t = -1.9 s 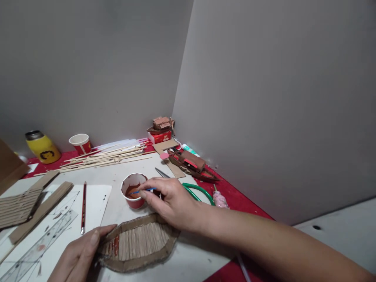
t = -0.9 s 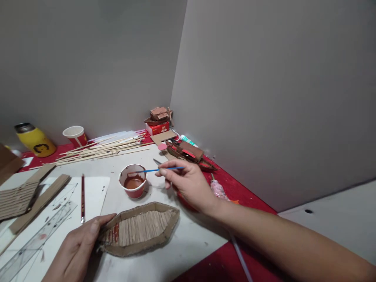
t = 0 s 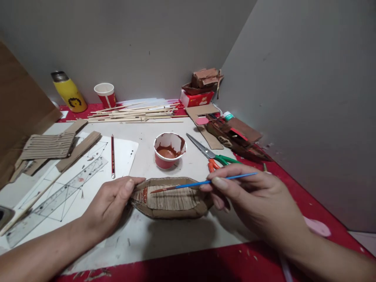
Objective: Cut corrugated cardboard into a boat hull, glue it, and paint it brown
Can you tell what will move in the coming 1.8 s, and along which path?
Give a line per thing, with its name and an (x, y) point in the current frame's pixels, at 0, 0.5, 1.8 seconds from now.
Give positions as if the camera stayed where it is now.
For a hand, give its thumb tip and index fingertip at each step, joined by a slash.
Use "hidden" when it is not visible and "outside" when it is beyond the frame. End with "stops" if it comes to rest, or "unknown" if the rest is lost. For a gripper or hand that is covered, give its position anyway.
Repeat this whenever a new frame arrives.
thin blue paintbrush: (203, 183) (200, 190) (196, 196)
right hand: (210, 178)/(210, 181) (193, 190)/(194, 190) (196, 197)/(196, 196)

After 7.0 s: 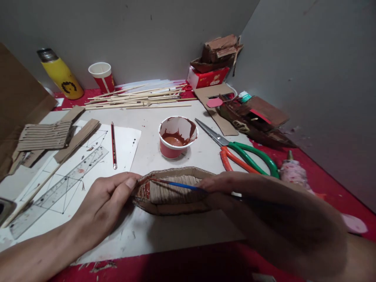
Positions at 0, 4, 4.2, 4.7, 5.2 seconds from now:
thin blue paintbrush: (214, 191) (254, 165) (235, 173) (235, 166) (242, 182)
cardboard boat hull with stick deck: (175, 191) (181, 197) stops
left hand: (138, 177)/(148, 185) (147, 229)/(162, 219) stops
right hand: (218, 194)/(208, 191) (263, 154)/(268, 160) (237, 166)/(239, 171) (230, 165)/(228, 165) (233, 181)/(225, 179)

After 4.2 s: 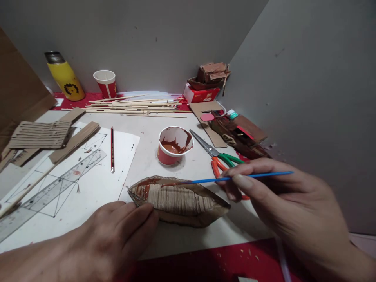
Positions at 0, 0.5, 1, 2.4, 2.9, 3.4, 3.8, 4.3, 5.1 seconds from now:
thin blue paintbrush: (227, 179) (226, 173) (233, 188) hidden hidden hidden (208, 198) (207, 193) (204, 195)
left hand: (145, 229)/(160, 221) (144, 230)/(159, 221) (145, 229)/(159, 221) (145, 230)/(159, 221) (145, 229)/(159, 219) (143, 232)/(159, 220) (142, 237)/(158, 223) (131, 218)/(145, 194) (136, 189)/(147, 174)
right hand: (229, 174)/(230, 178) (223, 173)/(221, 173) (225, 187)/(219, 185) unknown

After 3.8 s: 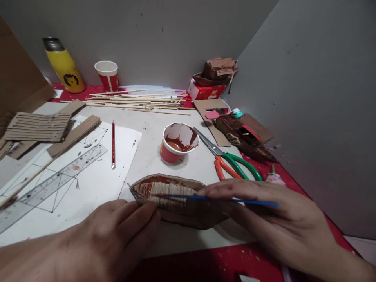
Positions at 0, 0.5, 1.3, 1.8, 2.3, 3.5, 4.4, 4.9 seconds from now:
thin blue paintbrush: (214, 199) (213, 193) (210, 195) (208, 207) (208, 202) (207, 202) stops
left hand: (144, 237)/(160, 222) (132, 217)/(148, 193) (138, 187)/(149, 171) stops
right hand: (221, 200)/(207, 197) (219, 199)/(209, 194) (213, 203)/(208, 200) (211, 206)/(202, 200) (211, 205)/(204, 202) (213, 206)/(202, 204) (213, 211)/(196, 206) (213, 213)/(194, 208)

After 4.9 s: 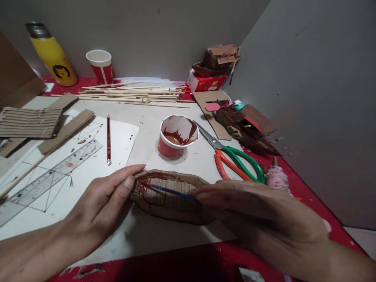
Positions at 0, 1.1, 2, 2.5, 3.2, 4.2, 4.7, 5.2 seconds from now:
thin blue paintbrush: (204, 200) (205, 204) (211, 208) (210, 205) (209, 208) (211, 199) (209, 193) (211, 196)
right hand: (212, 209)/(192, 205) (216, 204)/(205, 202) (227, 210)/(209, 206) (221, 205)/(206, 202) (215, 209)/(200, 206) (214, 206)/(198, 200) (212, 199)/(200, 195) (218, 197)/(205, 196)

